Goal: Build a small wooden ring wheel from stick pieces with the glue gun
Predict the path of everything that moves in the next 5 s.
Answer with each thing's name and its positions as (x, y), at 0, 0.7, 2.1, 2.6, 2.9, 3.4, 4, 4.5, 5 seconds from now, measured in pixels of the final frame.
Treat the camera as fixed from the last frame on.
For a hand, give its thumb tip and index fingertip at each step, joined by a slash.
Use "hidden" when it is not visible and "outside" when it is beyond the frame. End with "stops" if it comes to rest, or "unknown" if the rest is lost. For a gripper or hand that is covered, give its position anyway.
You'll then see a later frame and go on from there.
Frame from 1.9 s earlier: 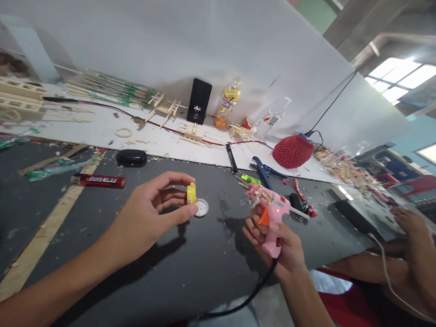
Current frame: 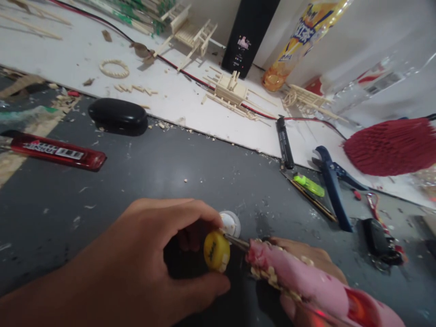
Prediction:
yellow bottle cap with wooden bits on its rim: (217, 252) (215, 251) (203, 217) (208, 242) (211, 244) (214, 252) (212, 247) (215, 248) (218, 252)
pink hot glue gun: hidden (314, 277) (329, 238) stops
left hand: (212, 265)/(220, 239) (214, 265)/(220, 237) (227, 240)/(222, 208) (202, 237)/(220, 217) (205, 240)/(221, 217) (193, 247)/(218, 226) (189, 242)/(223, 217) (188, 251)/(230, 225) (217, 274)/(230, 224)

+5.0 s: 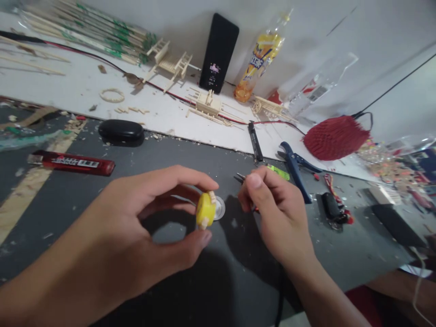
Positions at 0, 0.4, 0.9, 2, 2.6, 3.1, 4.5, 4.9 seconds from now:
yellow bottle cap with wooden bits on its rim: (206, 210) (207, 227) (210, 238) (208, 240) (207, 239) (210, 241) (199, 209) (207, 222)
left hand: (207, 224)/(212, 192) (201, 241)/(216, 193) (197, 251)/(217, 213) (188, 237)/(196, 230) (183, 237)/(208, 244) (197, 247)/(207, 241) (188, 205)/(203, 187) (195, 214)/(213, 210)
right hand: (238, 170)/(249, 206) (231, 214)/(220, 205) (217, 240)/(217, 243) (212, 245)/(220, 244) (210, 246)/(218, 242) (220, 243)/(222, 244) (231, 207)/(234, 223) (226, 216)/(222, 223)

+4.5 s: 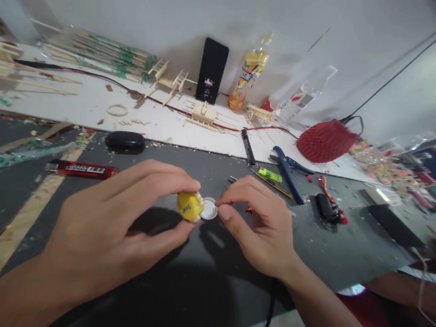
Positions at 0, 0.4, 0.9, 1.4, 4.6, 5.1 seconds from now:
yellow bottle cap with wooden bits on its rim: (189, 205) (196, 217) (198, 220) (178, 183) (197, 217) (197, 217)
left hand: (180, 202)/(192, 186) (187, 210)/(202, 206) (186, 212)/(203, 210) (178, 190)/(183, 173) (201, 227)/(202, 210) (200, 226)/(202, 209)
right hand: (217, 204)/(219, 217) (212, 211)/(209, 218) (219, 209)/(220, 226) (244, 181)/(240, 165) unknown

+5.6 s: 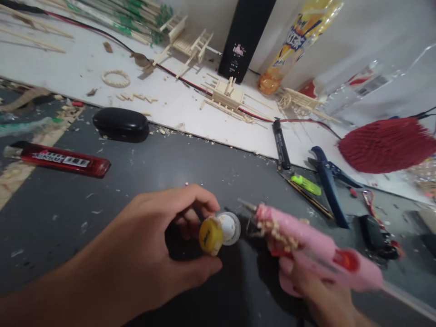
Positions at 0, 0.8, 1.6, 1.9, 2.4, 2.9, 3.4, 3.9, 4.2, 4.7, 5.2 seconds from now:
yellow bottle cap with wooden bits on its rim: (211, 235) (204, 204) (204, 208) (204, 209) (205, 212) (210, 216) (212, 226) (214, 256) (214, 266) stops
pink hot glue gun: (308, 245) (279, 196) stops
shallow white plastic lid: (229, 227) (229, 227) (222, 231) (227, 230) (223, 231) (245, 230) (235, 242) stops
tiny wooden stick piece: hidden hidden hidden hidden hidden hidden (260, 257) hidden (266, 287) hidden (237, 274)
left hand: (217, 259)/(217, 223) (220, 237)/(201, 194) (229, 247)/(204, 197) (228, 249)/(204, 198) (233, 250)/(205, 201) (246, 258)/(216, 192) (226, 254)/(214, 211) (221, 257)/(211, 229) (224, 256)/(218, 249) (281, 309)/(251, 243) (208, 251)/(218, 250)
right hand: (278, 246)/(275, 251) (241, 227)/(232, 236) (229, 235)/(227, 243) (240, 222)/(236, 232) (226, 229)/(233, 239) (258, 233)/(255, 249) (241, 255)/(249, 259) unknown

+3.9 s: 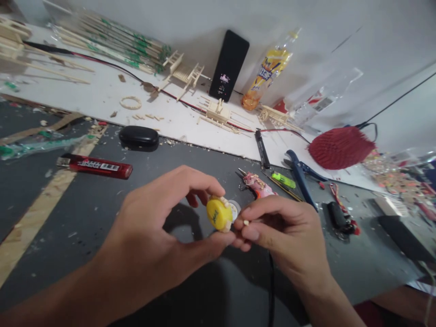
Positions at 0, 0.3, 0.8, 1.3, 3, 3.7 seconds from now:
yellow bottle cap with wooden bits on its rim: (219, 213) (220, 216) (219, 218) (218, 218) (219, 218) (216, 201)
tiny wooden stick piece: (246, 223) (246, 218) (240, 215) (232, 217) hidden hidden
left hand: (222, 217)/(216, 197) (224, 213)/(221, 205) (256, 233)/(240, 206) (215, 212)/(221, 209) (212, 213)/(224, 206) (216, 211)/(217, 188)
right hand: (229, 235)/(245, 219) (228, 228)/(246, 214) (223, 226)/(241, 213) (214, 224)/(234, 215) (212, 224)/(231, 220) (247, 213)/(253, 233)

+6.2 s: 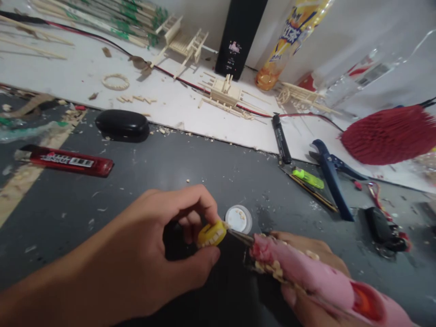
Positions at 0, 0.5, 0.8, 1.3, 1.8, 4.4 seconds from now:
yellow bottle cap with wooden bits on its rim: (212, 234) (211, 229) (206, 216) (215, 263) (210, 271) hidden
pink hot glue gun: (326, 254) (328, 234) (310, 213) (303, 207) stops
left hand: (218, 241)/(211, 240) (212, 241)/(209, 233) (206, 229)/(202, 218) (220, 263)/(218, 263) (208, 254)/(226, 272) unknown

